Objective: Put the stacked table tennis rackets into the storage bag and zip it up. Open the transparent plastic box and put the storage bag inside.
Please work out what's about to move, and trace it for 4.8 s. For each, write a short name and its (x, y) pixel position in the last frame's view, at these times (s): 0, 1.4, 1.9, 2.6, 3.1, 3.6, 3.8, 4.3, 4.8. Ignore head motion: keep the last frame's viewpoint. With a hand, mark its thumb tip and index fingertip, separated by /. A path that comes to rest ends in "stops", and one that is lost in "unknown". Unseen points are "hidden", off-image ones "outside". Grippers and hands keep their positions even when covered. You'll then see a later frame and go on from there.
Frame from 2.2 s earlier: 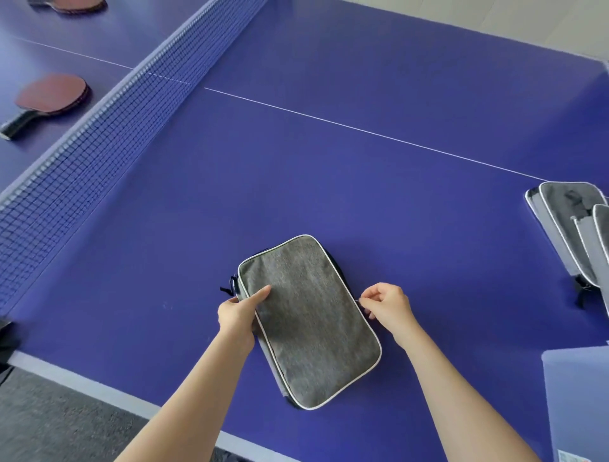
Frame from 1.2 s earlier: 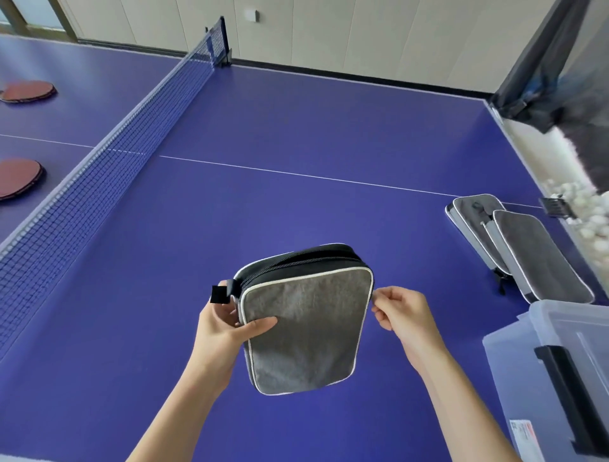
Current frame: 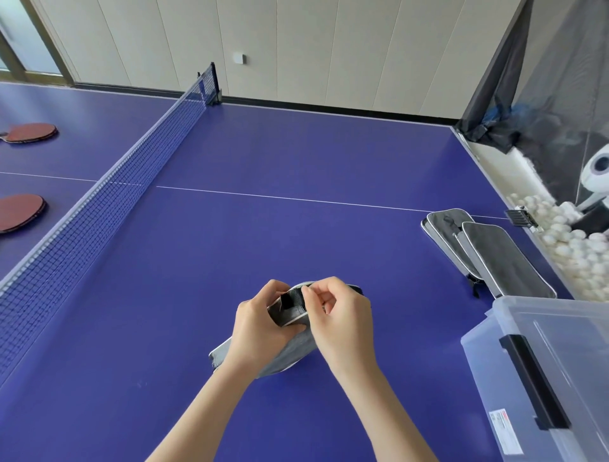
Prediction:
gray zippered racket bag: (284, 338) (150, 373) (66, 378) (71, 381) (66, 378) (59, 374) (59, 374) hidden hidden
left hand: (305, 323)/(294, 301) (101, 359)/(105, 334) (42, 362)/(39, 355) (51, 358)/(48, 352) (70, 347)/(57, 320) (173, 348)/(178, 313) (237, 366)/(242, 325) (510, 461)/(502, 391) outside
right hand: (306, 285)/(306, 292) (188, 340)/(203, 326) (98, 347)/(123, 341) (104, 355)/(123, 355) (117, 356)/(149, 335) (214, 350)/(234, 322) (275, 374)/(295, 344) outside/(566, 452) outside

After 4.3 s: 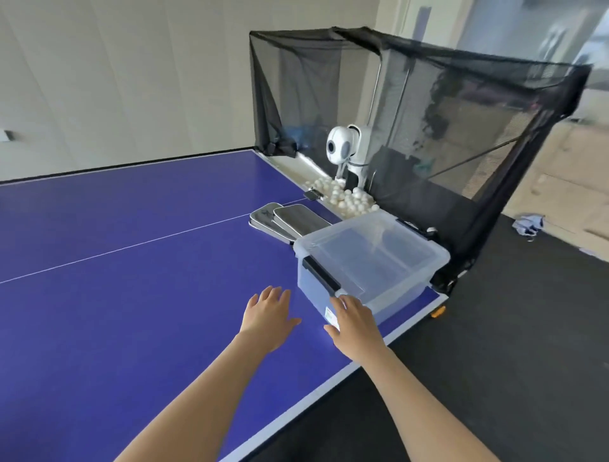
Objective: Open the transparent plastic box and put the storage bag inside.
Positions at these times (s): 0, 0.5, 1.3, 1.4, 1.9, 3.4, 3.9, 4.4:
transparent plastic box lid: (373, 253) (373, 253) (373, 253) (373, 253) (373, 253) (377, 257) (379, 256) (373, 225)
left hand: (301, 313)/(289, 282) (373, 267)/(361, 246) (335, 255)/(311, 240) (331, 259)/(300, 250) (344, 270)/(327, 282) (341, 275)/(311, 269) (347, 270)/(312, 268) (349, 241)/(328, 237)
right hand: (324, 320)/(329, 293) (392, 274)/(397, 254) (403, 228)/(405, 215) (403, 228)/(408, 215) (400, 232)/(402, 234) (408, 236)/(402, 226) (406, 238)/(401, 230) (395, 211)/(392, 205)

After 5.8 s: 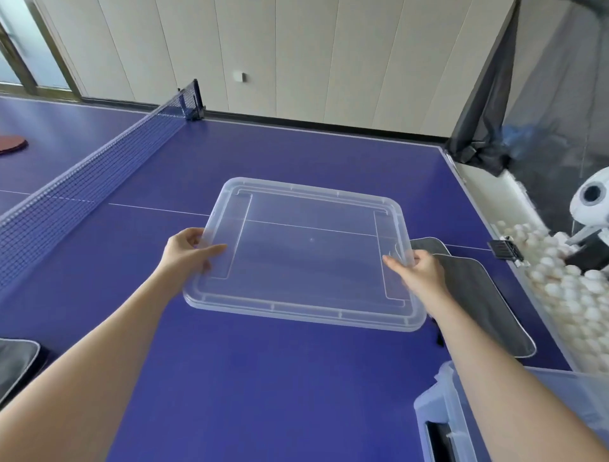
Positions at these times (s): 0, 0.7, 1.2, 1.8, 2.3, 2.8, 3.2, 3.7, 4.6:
gray zippered racket bag: (13, 367) (13, 367) (13, 367) (13, 367) (13, 367) (13, 367) (13, 367) (13, 367) outside
transparent plastic box lid: (309, 250) (294, 272) (295, 278) stops
left hand: (224, 248)/(215, 237) (236, 275)/(227, 264) (243, 279)/(227, 269) (235, 284)/(213, 270) (209, 341)/(195, 316) outside outside outside outside
right hand: (384, 256)/(401, 256) (347, 278)/(366, 280) (346, 285)/(365, 286) (346, 291)/(368, 282) (310, 323)/(323, 299) outside/(228, 418) outside outside outside/(22, 393)

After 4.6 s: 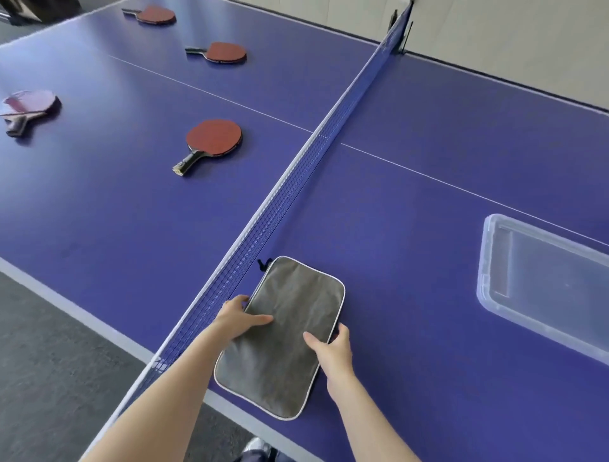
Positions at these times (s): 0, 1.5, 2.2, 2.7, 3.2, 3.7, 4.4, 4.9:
gray zippered racket bag: (282, 336) outside outside outside outside outside outside outside
left hand: (272, 317)/(248, 297) outside outside outside outside outside outside outside
right hand: (303, 334)/(331, 323) outside outside outside outside outside outside outside

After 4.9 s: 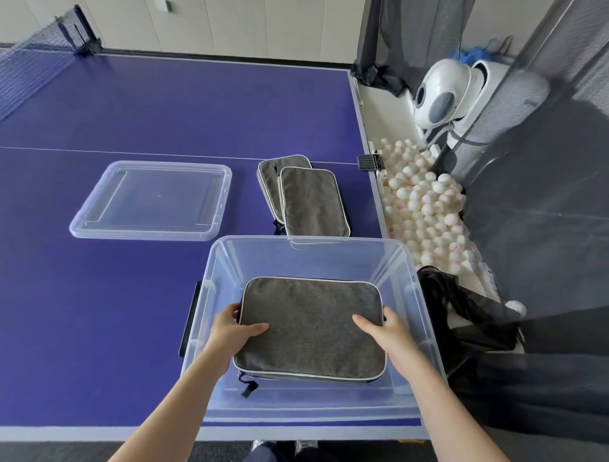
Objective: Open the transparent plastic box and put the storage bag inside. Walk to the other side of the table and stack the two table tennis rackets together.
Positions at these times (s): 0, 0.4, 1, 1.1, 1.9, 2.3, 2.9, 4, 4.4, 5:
left hand: (268, 327)/(250, 306) (272, 340)/(253, 321) (273, 334)/(247, 313) (272, 330)/(249, 307) (181, 293)/(147, 261) (23, 423)/outside outside outside outside outside
right hand: (352, 318)/(361, 313) (345, 332)/(362, 321) (345, 328)/(369, 315) (348, 319)/(375, 300) (232, 277)/(240, 243) (91, 356)/(95, 312) outside outside outside outside

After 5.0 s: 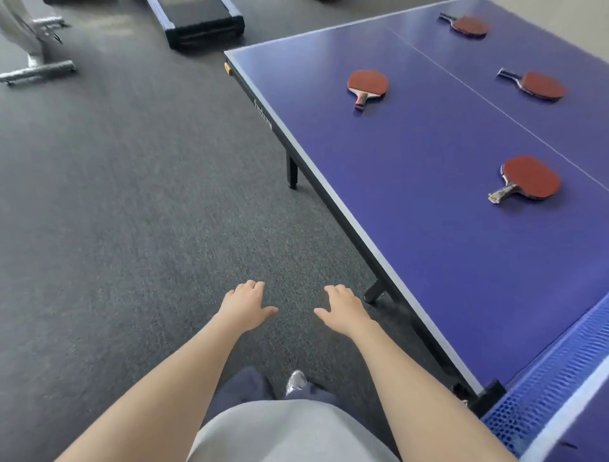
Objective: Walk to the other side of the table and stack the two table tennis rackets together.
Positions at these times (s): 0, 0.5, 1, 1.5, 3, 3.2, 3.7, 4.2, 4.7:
red racket with black and gray handle: (528, 179) (528, 179) (528, 179) (528, 179) (497, 160) (470, 155) (422, 146) (416, 150) (414, 159)
red racket with red and black handle: (367, 85) (367, 85) (367, 85) (367, 85) (394, 106) (403, 131) (401, 154) (405, 153) (405, 160)
left hand: (278, 305)/(262, 282) (307, 202)/(304, 183) (349, 139)/(342, 127) (368, 114)/(350, 100) (385, 122)/(378, 121) (387, 150)/(381, 146) (392, 170)/(388, 174) (397, 160)/(392, 175) (402, 169)/(395, 177)
right hand: (316, 306)/(328, 286) (334, 224)/(351, 219) (397, 191)/(416, 194) (478, 179)/(496, 191) (471, 170)/(474, 176) (444, 169)/(447, 173) (397, 164)/(404, 167) (386, 168)/(393, 171) (402, 175)/(407, 176)

